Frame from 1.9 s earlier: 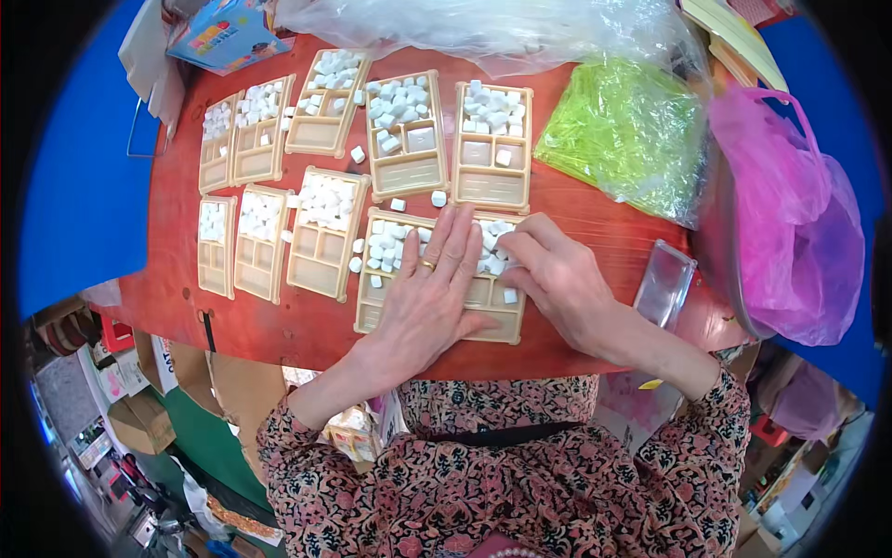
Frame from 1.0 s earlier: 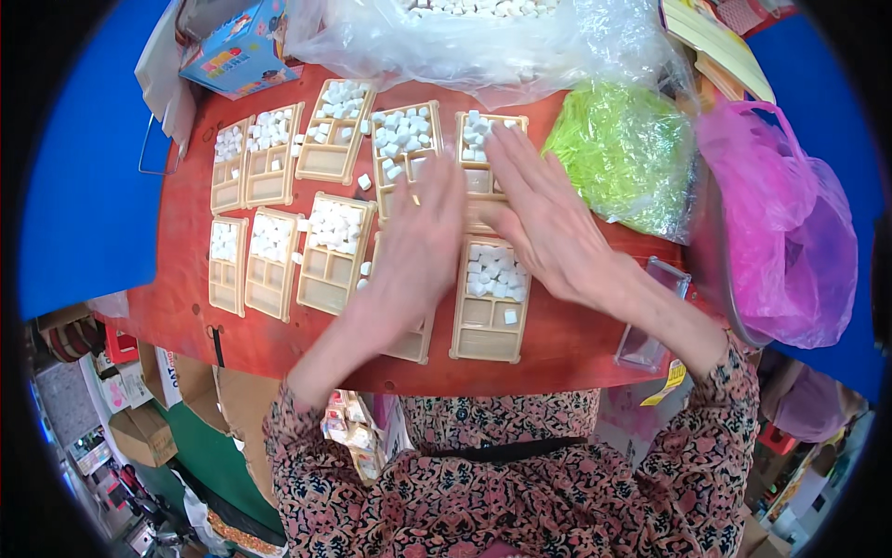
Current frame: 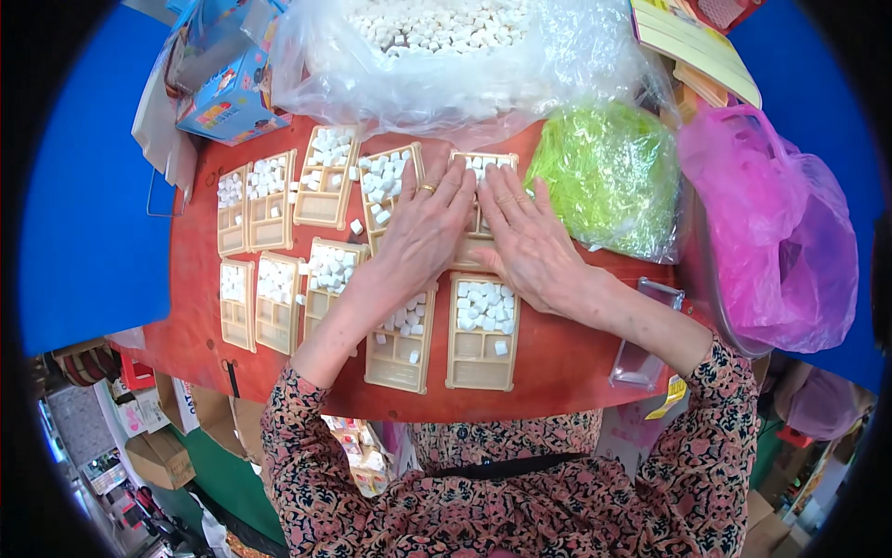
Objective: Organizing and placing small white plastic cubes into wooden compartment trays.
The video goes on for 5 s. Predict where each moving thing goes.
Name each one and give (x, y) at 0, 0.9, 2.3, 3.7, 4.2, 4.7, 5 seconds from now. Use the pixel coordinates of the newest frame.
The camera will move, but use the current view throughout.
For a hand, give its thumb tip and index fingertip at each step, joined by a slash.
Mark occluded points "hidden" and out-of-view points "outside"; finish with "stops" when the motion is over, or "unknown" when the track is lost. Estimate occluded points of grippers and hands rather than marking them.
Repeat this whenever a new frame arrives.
large clear plastic bag of white cubes: (460, 56) (457, 36) (462, 48) stops
beige compartment tray: (479, 212) (494, 224) (482, 212) stops
left hand: (452, 214)/(465, 167) (416, 38)/(405, 3) (460, 225)/(464, 169) (397, 227)/(390, 168) (404, 243)/(383, 178) (406, 226)/(379, 166) (403, 222)/(386, 163)
right hand: (480, 251)/(487, 182) (495, 26)/outside (489, 231)/(489, 169) unknown

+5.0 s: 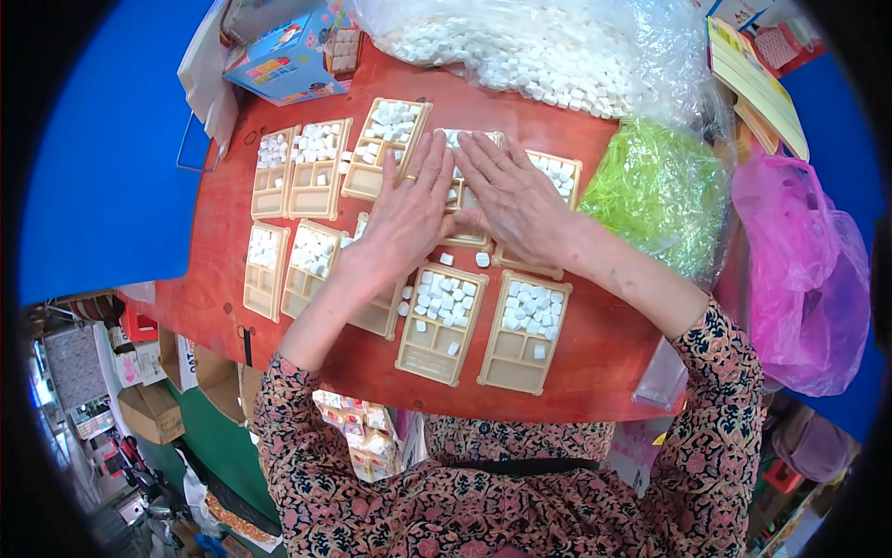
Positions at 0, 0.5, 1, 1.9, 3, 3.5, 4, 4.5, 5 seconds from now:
left hand: (455, 210)/(447, 147) (411, 217)/(427, 164) (463, 248)/(443, 176) (390, 173)/(376, 121) (366, 156)/(367, 120) (370, 159)/(361, 116) (398, 167)/(373, 115) (404, 169)/(377, 115) (409, 169)/(384, 116)
right hand: (462, 211)/(462, 150) (455, 215)/(445, 158) (454, 198)/(443, 141) (392, 178)/(391, 123) (391, 154)/(382, 118) (393, 131)/(385, 92) (420, 155)/(406, 125) (414, 150)/(398, 122) (413, 150)/(398, 117)

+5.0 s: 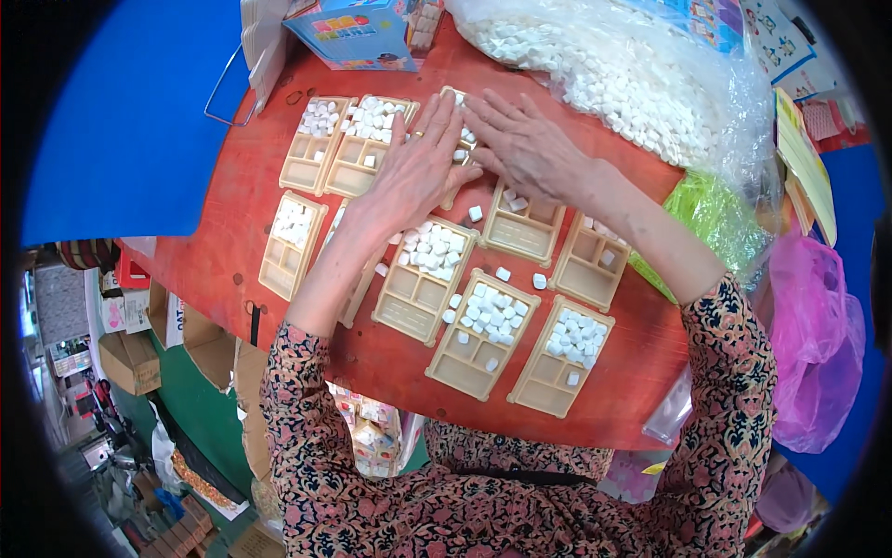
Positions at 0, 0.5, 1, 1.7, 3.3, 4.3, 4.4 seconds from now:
left hand: (470, 168)/(453, 107) (456, 154)/(464, 141) (417, 141)/(415, 128) (426, 141)/(422, 140) (438, 98)/(441, 94) (533, 141)/(532, 132) (526, 175)/(523, 166)
right hand: (480, 151)/(468, 112) (499, 157)/(500, 154) (484, 210)/(487, 205) (504, 188)/(501, 177) (586, 58)/(582, 53) (583, 44)/(579, 22) (580, 48)/(578, 27)

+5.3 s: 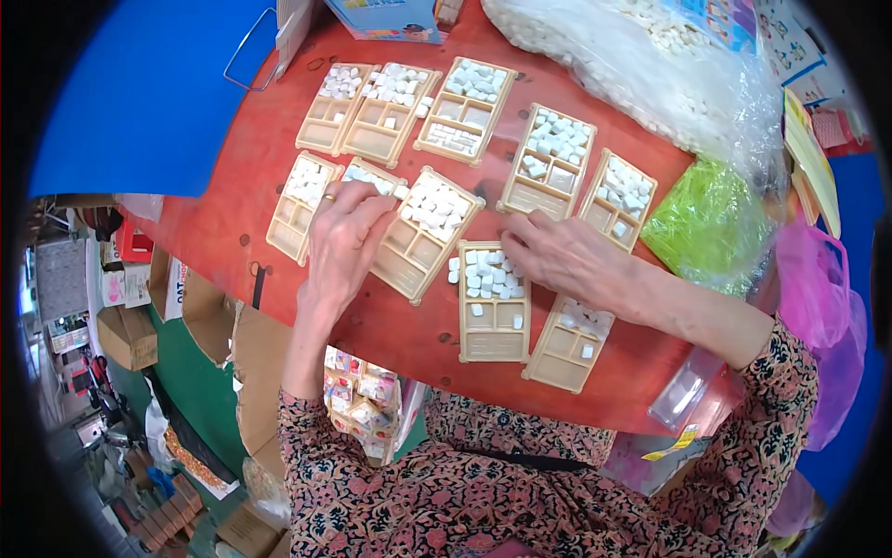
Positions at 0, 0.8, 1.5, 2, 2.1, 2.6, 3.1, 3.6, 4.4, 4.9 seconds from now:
beige compartment tray: (425, 234) (425, 234) (425, 234) (425, 234) (425, 234) (437, 239) (446, 225) (429, 232) stops
left hand: (388, 216)/(388, 202) (435, 215)/(434, 207) (423, 222)/(427, 204) (433, 205)/(439, 193) (444, 204)/(449, 192) (447, 233)/(449, 198) (466, 270)/(446, 185) (451, 286)/(435, 207) (394, 198)/(398, 189) (385, 220)/(392, 208)
right hand: (545, 257)/(525, 238) (568, 247)/(560, 236) (469, 226)/(458, 213) (475, 188)/(479, 183) (479, 178)/(486, 176) outside (593, 74)/(582, 42) (491, 238)/(462, 198) (472, 194)/(468, 190) (479, 186)/(473, 174)

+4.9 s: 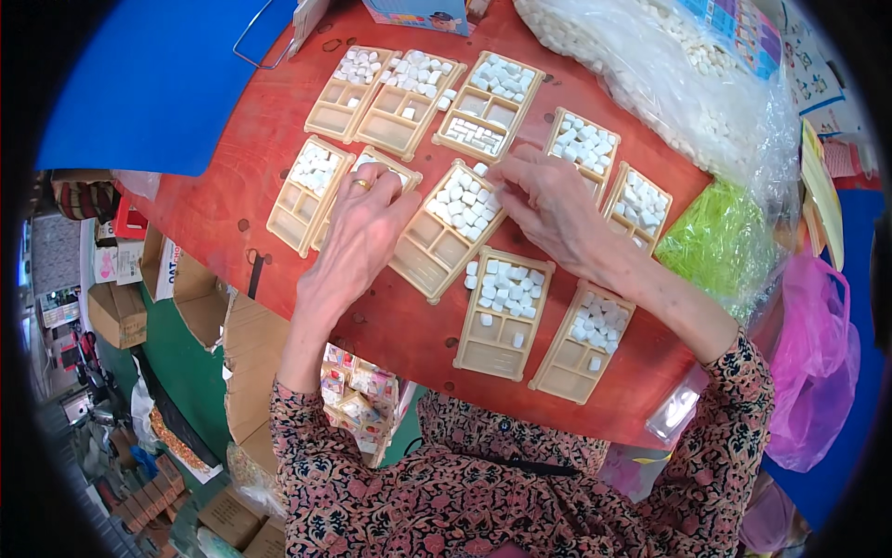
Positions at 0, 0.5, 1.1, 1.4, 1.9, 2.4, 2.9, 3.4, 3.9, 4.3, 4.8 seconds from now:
left hand: (396, 215)/(405, 203) (392, 218)/(396, 213) (396, 224)/(402, 214) (393, 230)/(404, 220) (401, 224)/(404, 214) (449, 216)/(459, 206) (458, 214)/(465, 199) (569, 86)/(563, 75) (580, 59)/(576, 46) (466, 291)/(456, 202) unknown
right hand: (499, 189)/(495, 176) (496, 183)/(492, 173) (505, 179)/(506, 170) (499, 200)/(501, 190) (507, 187)/(512, 180) (484, 215)/(481, 206) (478, 210)/(475, 201) (566, 87)/(558, 82) (712, 59)/(712, 46) (504, 207)/(503, 194) (499, 212)/(497, 200)

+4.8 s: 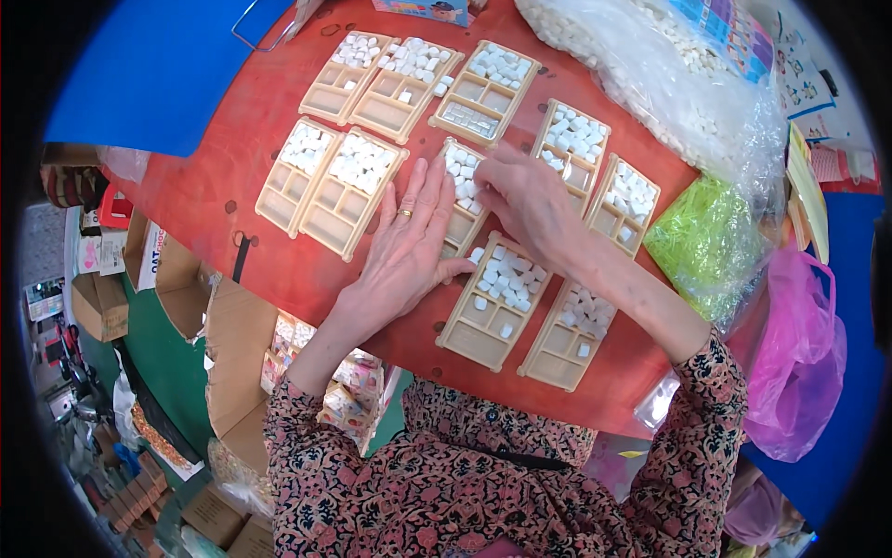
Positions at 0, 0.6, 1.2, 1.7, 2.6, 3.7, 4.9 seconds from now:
right hand: (489, 195)/(488, 184) (478, 278)/(464, 259) (483, 137)/(481, 131) (447, 62)/(431, 48) (444, 47)/(437, 36) (412, 60)/(416, 56) (455, 68)/(450, 61)

